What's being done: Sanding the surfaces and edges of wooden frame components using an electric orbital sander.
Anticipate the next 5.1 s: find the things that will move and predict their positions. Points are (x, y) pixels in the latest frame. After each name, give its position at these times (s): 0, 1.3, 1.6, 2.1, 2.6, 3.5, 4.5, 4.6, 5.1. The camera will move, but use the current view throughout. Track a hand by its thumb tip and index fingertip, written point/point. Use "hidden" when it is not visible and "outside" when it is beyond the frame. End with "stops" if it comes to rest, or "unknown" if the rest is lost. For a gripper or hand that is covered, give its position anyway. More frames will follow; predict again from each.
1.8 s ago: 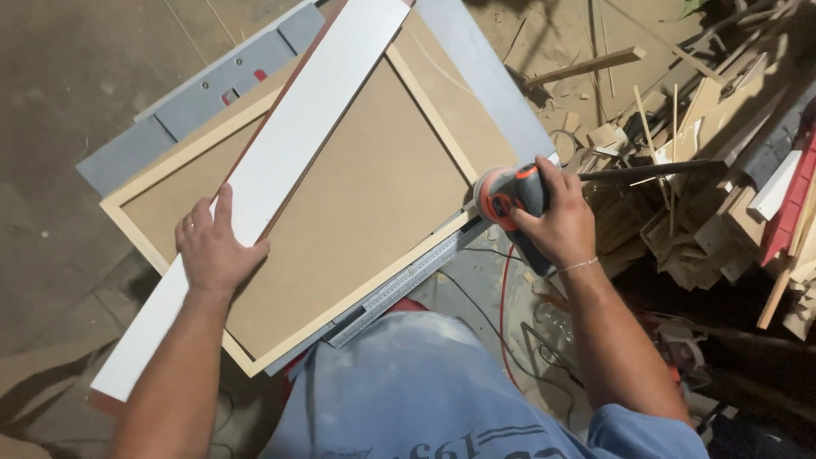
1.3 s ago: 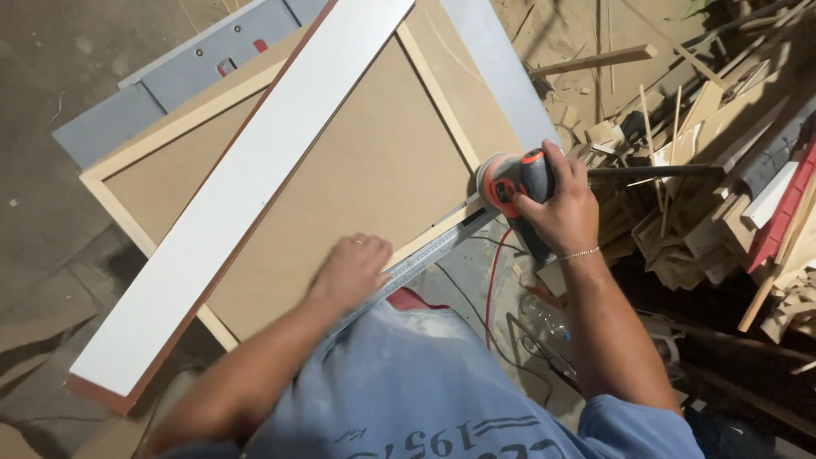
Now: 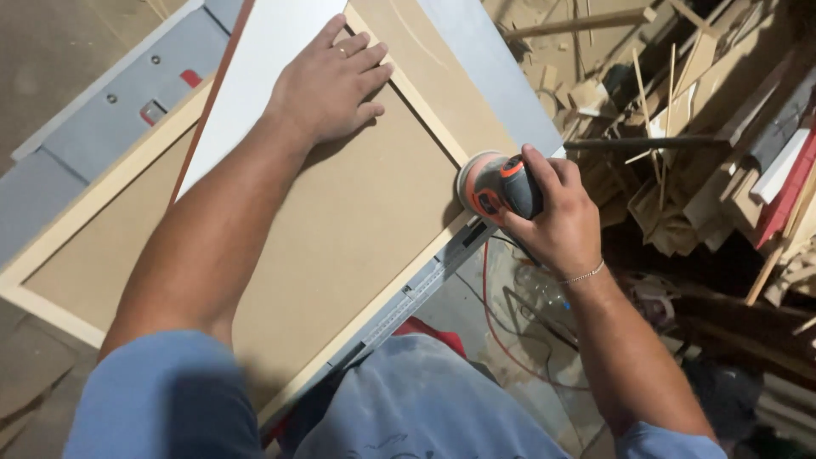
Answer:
orange and black orbital sander: (500, 189) (494, 179) (459, 138) (454, 135) (504, 213) (539, 214) (590, 301) (596, 308) (569, 197)
light wooden rectangular frame: (242, 217) (274, 197) (280, 196) (284, 198) (284, 211) (289, 215) (295, 232) (300, 243) (316, 254)
left hand: (383, 107)/(392, 61) (374, 93)/(383, 56) (358, 90)/(392, 43) (363, 97)/(391, 58) (369, 94)/(390, 67) (365, 98)/(387, 69) (328, 358)/(316, 324) (323, 364)/(312, 334) (280, 403)/(220, 405)
right hand: (499, 214)/(525, 149) (489, 202)/(511, 138) (457, 162)/(475, 93) (455, 160)/(468, 87) (498, 239)/(524, 182) (526, 232)/(567, 191) (595, 319)/(647, 258) (602, 317)/(636, 270) (573, 208)/(607, 125)

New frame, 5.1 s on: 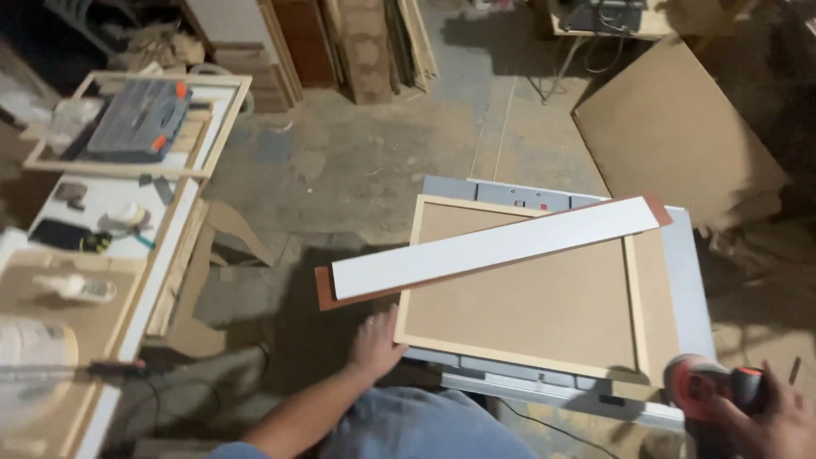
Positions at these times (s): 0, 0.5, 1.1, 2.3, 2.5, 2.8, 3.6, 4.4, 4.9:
orange and black orbital sander: (714, 398) (722, 355) (717, 343) (697, 330) (699, 333) (701, 325) (691, 333) stops
light wooden rectangular frame: (523, 291) (510, 276) (513, 276) (509, 279) (530, 280) (530, 280) (511, 278) (560, 219) (670, 70)
stack of long white and reddish-brown boards: (497, 250) (497, 250) (497, 250) (497, 250) (497, 250) (485, 252) (468, 261) (271, 218) (268, 214)
left hand: (407, 345)/(394, 307) (408, 328)/(392, 330) (400, 326)/(388, 335) (395, 329)/(383, 334) (407, 320)/(391, 313) (446, 293)/(435, 246) (476, 264)/(482, 218) (298, 337)/(230, 302) unknown
right hand: (715, 400)/(767, 363) (718, 345)/(746, 307) (717, 335)/(739, 298) (686, 326)/(724, 295) (686, 325)/(729, 295) (685, 332)/(740, 303) (499, 359)/(497, 347) (547, 243)/(541, 232) (700, 182)/(694, 185)

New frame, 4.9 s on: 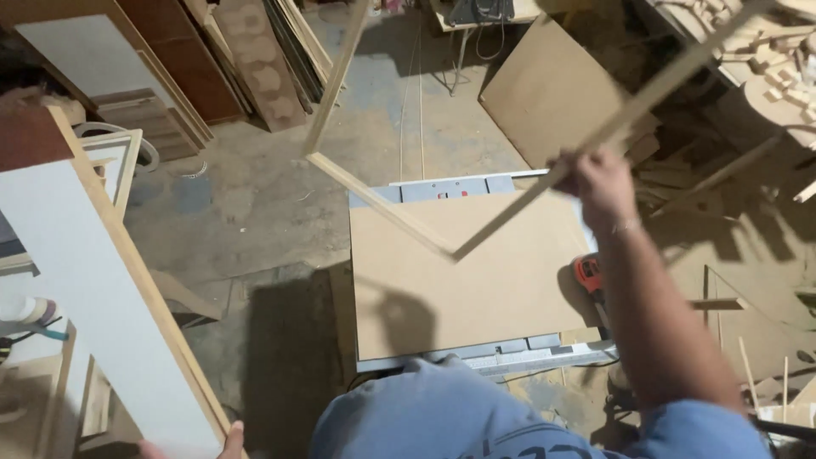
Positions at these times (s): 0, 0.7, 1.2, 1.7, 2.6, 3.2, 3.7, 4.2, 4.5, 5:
light wooden rectangular frame: (523, 64) (448, 197) (697, 195) (737, 135) (612, 176) (470, 174) (453, 199) (442, 221) (501, 241) (461, 245)
stack of long white and reddish-brown boards: (202, 267) (188, 268) (321, 283) (424, 267) (421, 306) stops
right hand: (568, 153)/(565, 156) (502, 257)/(496, 260) (785, 234)/(752, 233) (733, 211)/(721, 215) (594, 236)/(596, 229) (532, 298)/(543, 294) (652, 232)/(666, 226) (631, 254)/(623, 257) (651, 259)/(636, 285) (585, 254)/(572, 271)

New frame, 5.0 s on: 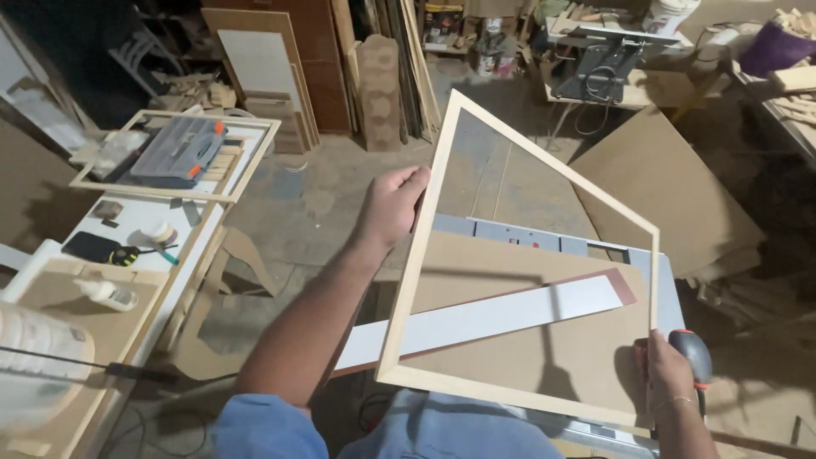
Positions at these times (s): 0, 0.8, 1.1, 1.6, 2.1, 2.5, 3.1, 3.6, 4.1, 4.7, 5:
light wooden rectangular frame: (533, 278) (551, 261) (541, 278) (516, 285) (523, 282) (522, 273) (504, 265) (447, 268) (493, 273) (462, 285) (465, 288)
left hand: (427, 171)/(417, 201) (432, 236)/(436, 200) (426, 281)/(434, 218) (429, 273)/(434, 226) (405, 288)/(416, 242) (369, 295)/(376, 261) (355, 239)/(359, 256) (290, 273)/(329, 283) (356, 289)/(365, 282) (344, 304)/(349, 313) (342, 306)/(352, 313)
right hand: (656, 330)/(637, 344) (676, 334)/(665, 353) (648, 345)/(642, 358) (471, 311)/(473, 263) (443, 276)/(434, 242) (531, 151)/(549, 137) (451, 225)/(445, 196) (641, 253)/(661, 244) (591, 362)/(591, 362) (562, 398)/(560, 385) (594, 413)/(598, 402)

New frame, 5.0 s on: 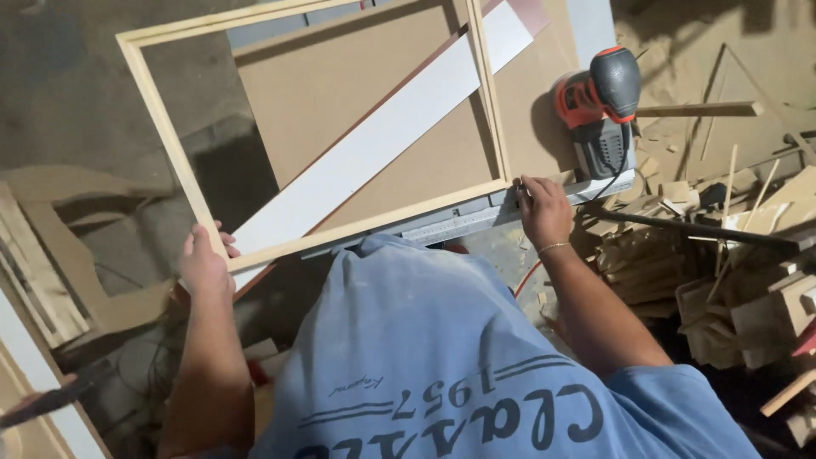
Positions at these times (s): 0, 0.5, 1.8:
light wooden rectangular frame: (329, 121) (352, 104) (345, 95)
stack of long white and reddish-brown boards: (370, 143) (370, 143) (293, 171)
left hand: (194, 227)/(214, 224) (211, 244)/(220, 241) (244, 195)/(247, 213)
right hand: (519, 191)/(522, 178) (485, 197)/(494, 172) (381, 237)/(400, 219)

